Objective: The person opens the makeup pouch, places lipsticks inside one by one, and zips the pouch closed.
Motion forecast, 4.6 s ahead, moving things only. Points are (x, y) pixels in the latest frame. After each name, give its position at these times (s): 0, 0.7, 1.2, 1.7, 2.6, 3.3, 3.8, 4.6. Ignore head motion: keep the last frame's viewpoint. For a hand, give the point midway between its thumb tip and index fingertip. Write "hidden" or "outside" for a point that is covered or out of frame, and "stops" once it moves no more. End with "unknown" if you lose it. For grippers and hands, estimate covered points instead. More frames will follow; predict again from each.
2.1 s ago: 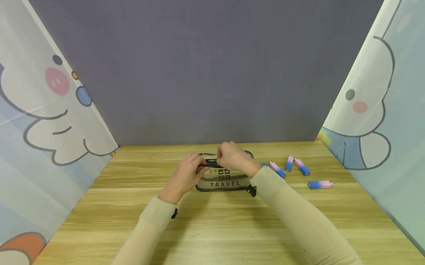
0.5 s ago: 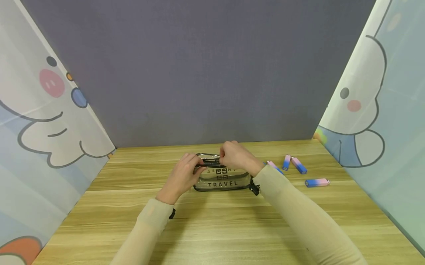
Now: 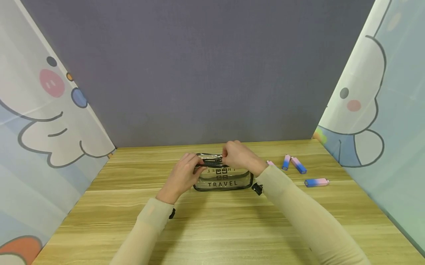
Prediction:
left hand: (203, 170) (203, 169) (203, 169) (203, 169) (203, 169) (216, 170) (222, 170) (223, 170)
right hand: (224, 163) (226, 162) (229, 162) (231, 162) (233, 161) stops

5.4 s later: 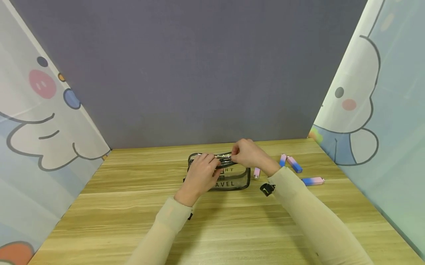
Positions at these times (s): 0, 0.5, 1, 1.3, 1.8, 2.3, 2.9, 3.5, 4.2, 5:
right hand: (233, 161) (234, 160) (234, 160) (235, 160) (237, 159) (239, 159) (241, 159) (243, 159) (247, 159) (249, 159)

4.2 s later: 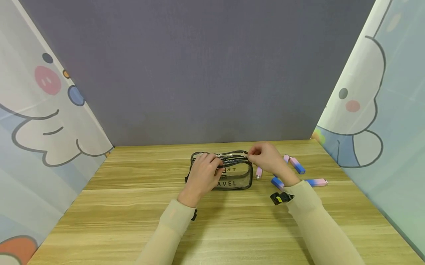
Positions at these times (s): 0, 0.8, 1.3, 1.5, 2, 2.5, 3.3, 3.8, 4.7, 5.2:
right hand: (249, 158) (251, 159) (252, 160) (252, 160) (253, 161) (253, 161) (255, 163) stops

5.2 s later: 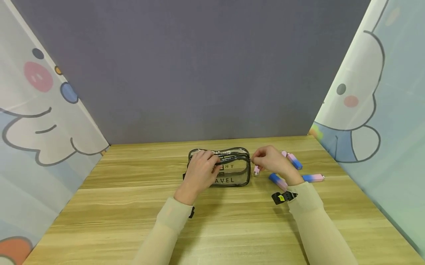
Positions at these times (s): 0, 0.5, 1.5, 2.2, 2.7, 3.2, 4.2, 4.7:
right hand: (253, 162) (254, 163) (253, 163) (254, 166) (254, 167) (255, 169) stops

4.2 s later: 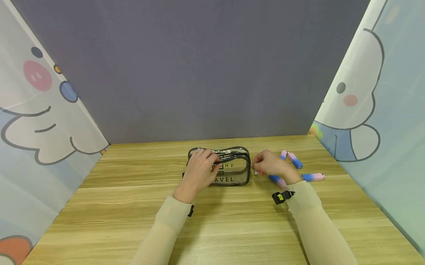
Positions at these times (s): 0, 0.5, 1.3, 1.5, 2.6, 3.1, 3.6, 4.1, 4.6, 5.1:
left hand: (219, 166) (219, 166) (215, 166) (212, 166) (205, 166) stops
right hand: (255, 170) (256, 170) (255, 170) (255, 170) (256, 167) (261, 166) (273, 174) (277, 181) stops

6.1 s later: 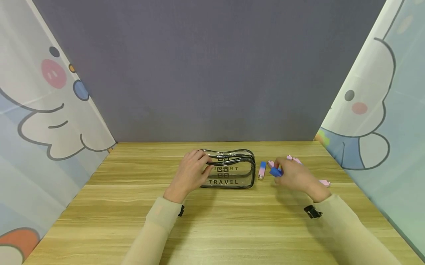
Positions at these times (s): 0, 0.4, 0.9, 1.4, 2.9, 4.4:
pink and blue lipstick: (276, 173) (275, 170) (272, 161) (266, 153) (238, 137) (224, 150)
right hand: (278, 177) (276, 173) (273, 164) (268, 155) (238, 139) (224, 152)

